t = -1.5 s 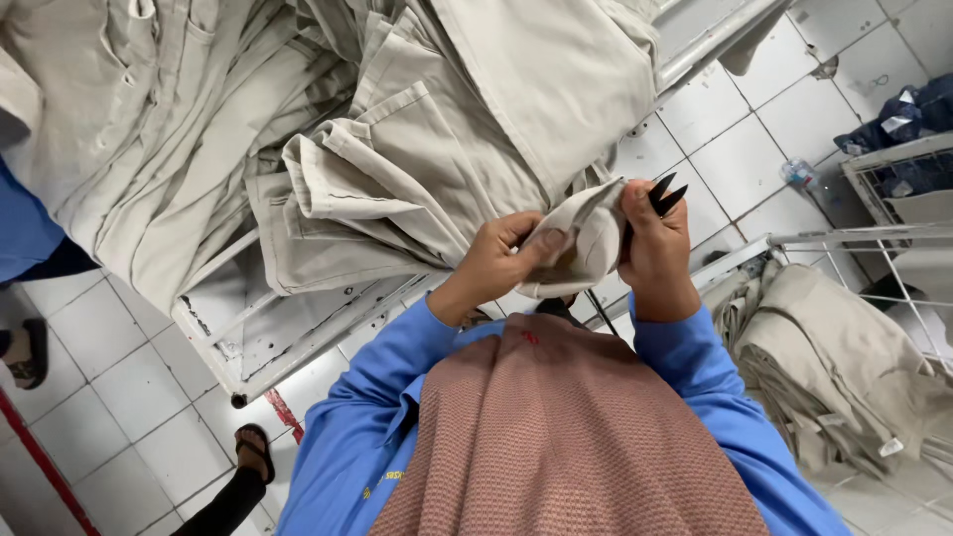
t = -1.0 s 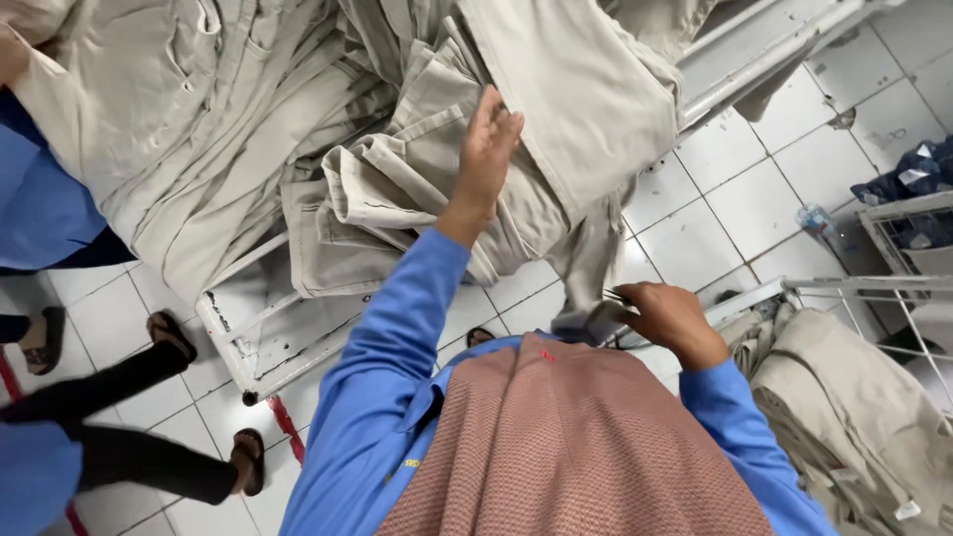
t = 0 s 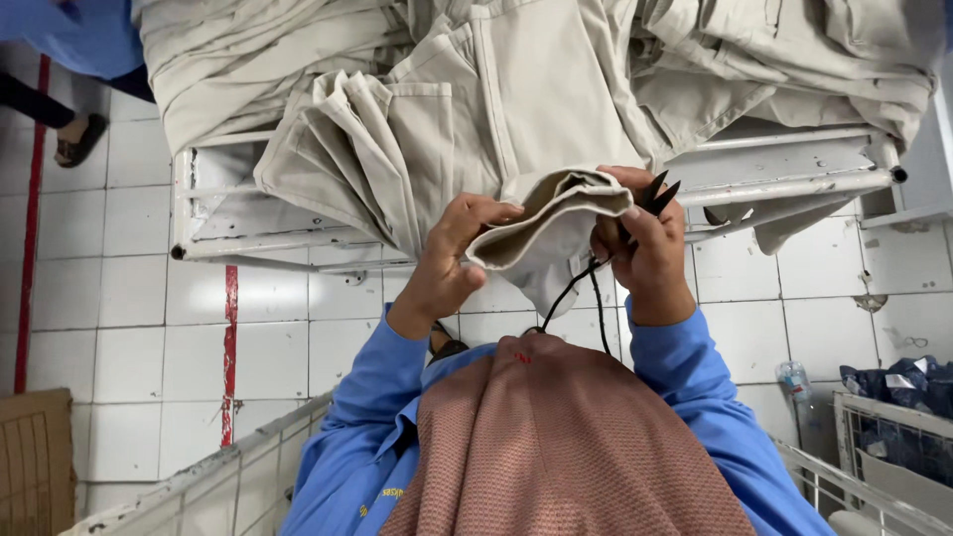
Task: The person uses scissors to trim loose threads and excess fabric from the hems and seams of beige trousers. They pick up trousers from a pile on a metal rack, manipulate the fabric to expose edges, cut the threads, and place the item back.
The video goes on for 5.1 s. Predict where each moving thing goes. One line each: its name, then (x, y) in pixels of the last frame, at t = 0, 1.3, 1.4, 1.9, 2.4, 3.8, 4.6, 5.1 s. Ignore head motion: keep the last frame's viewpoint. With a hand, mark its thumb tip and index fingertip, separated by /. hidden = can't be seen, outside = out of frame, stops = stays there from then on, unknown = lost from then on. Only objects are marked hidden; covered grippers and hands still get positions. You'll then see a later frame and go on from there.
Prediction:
black thread snips: (654, 199) (629, 245) (612, 231) (638, 234) (636, 260) (652, 283) (634, 286) (671, 274)
beige trousers: (551, 208) (561, 225) (561, 232) (553, 236) (562, 250) (550, 274) hidden hidden
beige trousers: hidden hidden hidden hidden (545, 102) (555, 154) (552, 241) (575, 242)
left hand: (480, 279)/(516, 208) (526, 272)/(534, 274) (536, 282)/(542, 284) (498, 249)/(497, 238) (466, 148)/(468, 139) (520, 195)/(512, 142) (473, 255)/(474, 255) (502, 264)/(527, 259)
right hand: (625, 213)/(604, 173) (601, 258)/(616, 184) (580, 245)/(594, 175) (594, 243)/(599, 228) (610, 262)/(606, 258) (608, 284)/(608, 285) (608, 263)/(607, 258) (625, 269)/(632, 262)

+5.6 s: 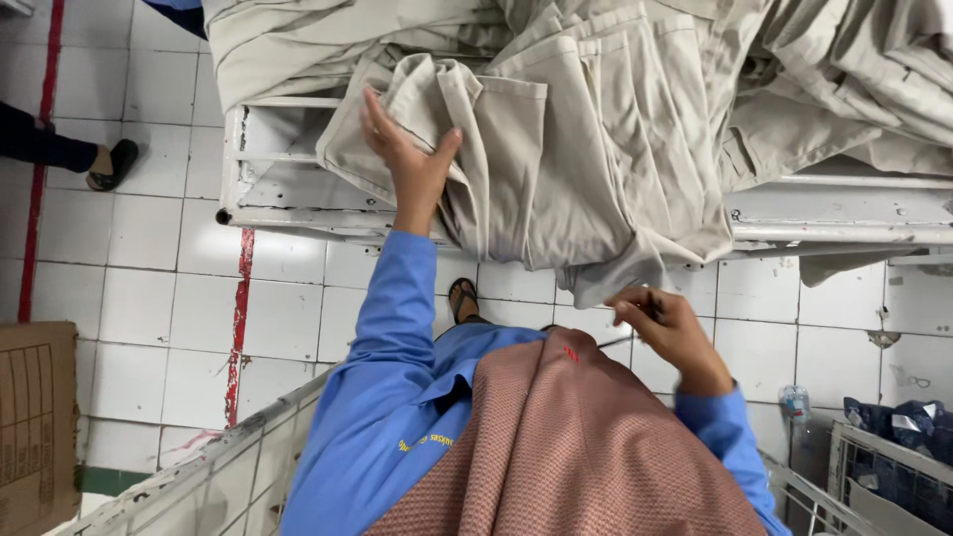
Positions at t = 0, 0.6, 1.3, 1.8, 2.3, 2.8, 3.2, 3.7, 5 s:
black thread snips: (651, 307) (547, 151) (578, 179) (618, 159) (742, 275) (673, 254) (651, 127) (736, 322) (686, 316)
bunch of beige trouser legs: (439, 149) (441, 157) (475, 140) (460, 144) (453, 161) (434, 171) (414, 173) stops
beige trousers: hidden hidden hidden hidden hidden (604, 160) (578, 144) (680, 229) (670, 274)
left hand: (459, 133)/(365, 91) (345, 147)/(332, 135) (452, 202)/(444, 176) (526, 242)/(507, 192) (656, 339)/(676, 262) (498, 187)/(490, 127) (468, 165)/(438, 129) (613, 249)/(613, 208) (620, 313)/(625, 296)
right hand: (616, 307)/(614, 318) (520, 154)/(523, 155) (555, 164)/(547, 168) (578, 160)/(592, 151) (718, 280)/(701, 259) (635, 248)/(632, 231) (601, 128)/(599, 114) (698, 270)/(697, 266) (664, 311)/(675, 300)

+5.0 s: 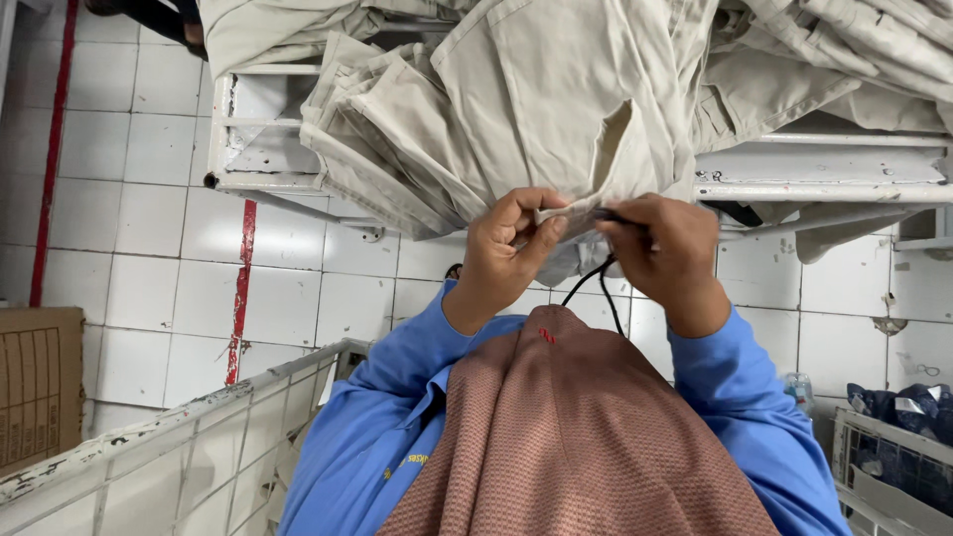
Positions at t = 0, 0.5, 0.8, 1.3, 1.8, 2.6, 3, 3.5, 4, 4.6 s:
black thread snips: (619, 220) (632, 230) (636, 233) (572, 259) (587, 295) (627, 251) (614, 279) (680, 227) (635, 247) (660, 257)
beige trousers: (603, 179) (587, 249) (556, 256) (496, 230) (515, 234) (624, 225) (605, 230) hidden hidden hidden
beige trousers: hidden hidden hidden hidden hidden (583, 71) (583, 71) (634, 128) (558, 231) (571, 215)
left hand: (556, 221)/(561, 204) (548, 260)/(557, 260) (523, 269)/(500, 268) (447, 206)/(467, 192) (462, 217)/(487, 202) (598, 260)/(603, 226) (602, 181)/(599, 162) (579, 181)/(595, 136) (511, 286)/(515, 253) (522, 253)/(537, 186)
right hand: (598, 216)/(610, 206) (620, 237)/(628, 233) (601, 236)/(604, 227) (557, 250)/(548, 235) (551, 283)/(577, 253) (622, 252)/(636, 248) (605, 274)/(608, 254) (670, 229)/(666, 193) (595, 241)/(612, 215) (633, 241)/(621, 244)

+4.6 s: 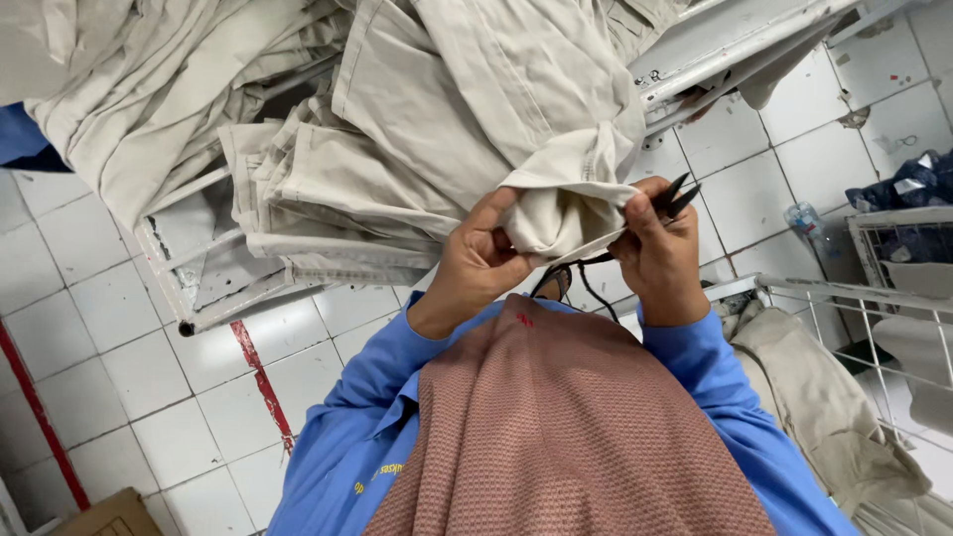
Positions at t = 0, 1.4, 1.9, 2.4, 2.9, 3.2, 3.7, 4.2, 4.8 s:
black thread snips: (672, 199) (638, 204) (607, 278) (641, 268) (731, 234) (714, 252) (571, 150) (525, 196) (605, 194)
beige trousers: (566, 201) (582, 186) (556, 247) (553, 234) (629, 202) (609, 209) hidden hidden hidden
beige trousers: hidden (462, 110) (462, 110) (462, 110) (462, 110) (462, 110) (465, 122) (474, 165) (518, 215)
left hand: (538, 261)/(517, 188) (572, 247)/(553, 201) (529, 291)/(522, 238) (492, 208)/(518, 223) (600, 258)/(609, 244) (370, 67)/(314, 35) (489, 166)/(487, 168) (440, 207)/(441, 138) (444, 208)/(450, 187)
right hand: (637, 196)/(626, 204) (596, 196)/(593, 189) (569, 262)/(570, 257) (626, 259)/(606, 257) (708, 208)/(711, 191) (707, 272)/(710, 253) (567, 165)/(547, 112) (492, 190)/(485, 167) (554, 192)/(552, 180)

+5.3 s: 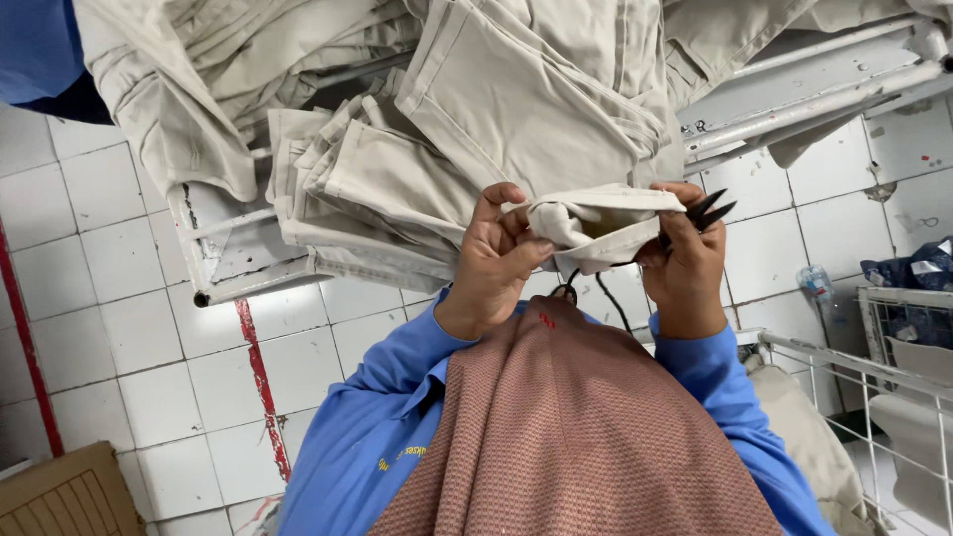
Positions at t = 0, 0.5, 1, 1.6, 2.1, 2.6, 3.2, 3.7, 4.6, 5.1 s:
black thread snips: (703, 213) (668, 301) (605, 212) (655, 247) (717, 226) (740, 232) (712, 298) (632, 269) (627, 184) (670, 223)
beige trousers: (599, 223) (581, 247) hidden hidden hidden hidden hidden hidden hidden hidden
beige trousers: (536, 104) (535, 120) (569, 150) (626, 223) (620, 250) (641, 265) (645, 250) hidden hidden hidden
beige trousers: hidden hidden hidden (530, 119) (530, 119) (530, 119) (530, 119) (540, 120) (555, 185) (581, 237)
left hand: (545, 243)/(524, 199) (452, 75)/(423, 50) (554, 213)/(560, 211) (626, 257)/(620, 214) (549, 242)/(560, 226) (573, 274)/(592, 262) (590, 224)/(563, 181) (466, 92)/(456, 89) (523, 224)/(497, 190) (467, 193)/(488, 182)
right hand: (662, 210)/(659, 192) (661, 306)/(657, 293) (570, 213)/(610, 151) (620, 226)/(652, 203) (688, 225)/(665, 243) (695, 242)/(687, 229) (688, 272)/(677, 283) (610, 261)/(602, 254) (611, 173)/(595, 189) (629, 226)/(639, 237)

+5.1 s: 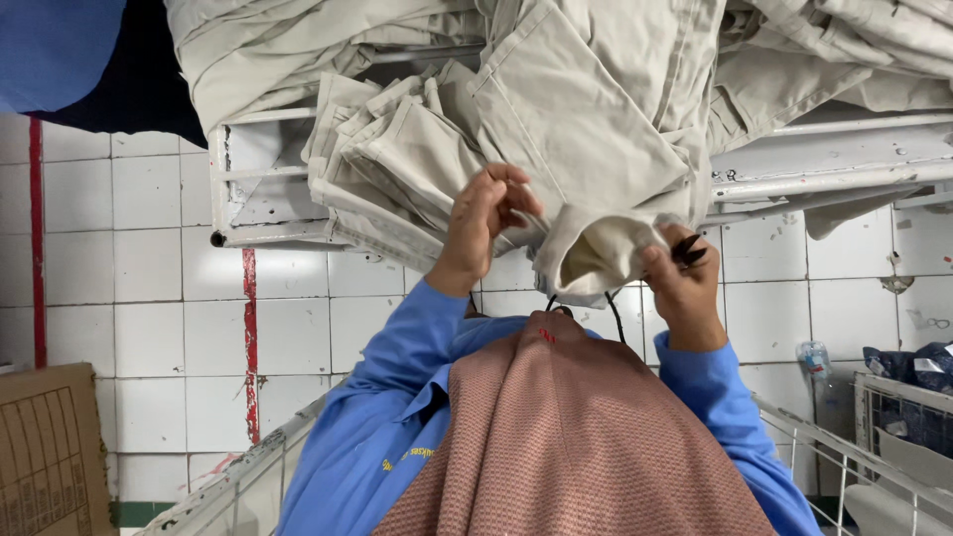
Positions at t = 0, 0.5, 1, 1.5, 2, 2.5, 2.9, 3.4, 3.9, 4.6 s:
black thread snips: (688, 252) (689, 311) (724, 237) (719, 327) (675, 341) (724, 237) (709, 288) (837, 357) (834, 436) (734, 371)
beige trousers: (599, 250) (624, 257) hidden hidden hidden hidden hidden hidden hidden hidden
beige trousers: (573, 112) (603, 132) (654, 243) (631, 268) (613, 271) hidden hidden hidden hidden hidden
beige trousers: hidden hidden hidden (617, 166) (575, 147) (660, 233) (666, 260) (722, 319) (736, 360) (677, 312)
left hand: (500, 182)/(522, 177) (533, 100)/(523, 95) (631, 276)/(634, 273) (565, 272)/(576, 267) (517, 123)/(473, 104) (637, 279)/(628, 238) (662, 285)/(660, 267) (732, 340)/(718, 332) (676, 371)/(643, 404) (613, 318)/(623, 293)
right hand: (647, 247)/(655, 260) (673, 302)/(667, 304) (692, 223)/(691, 215) (697, 306)/(682, 294) (666, 348)/(676, 347) (667, 230)/(671, 219) (658, 273)/(665, 236) (782, 352)/(773, 297) (797, 403)/(800, 392) (717, 350)/(713, 341)

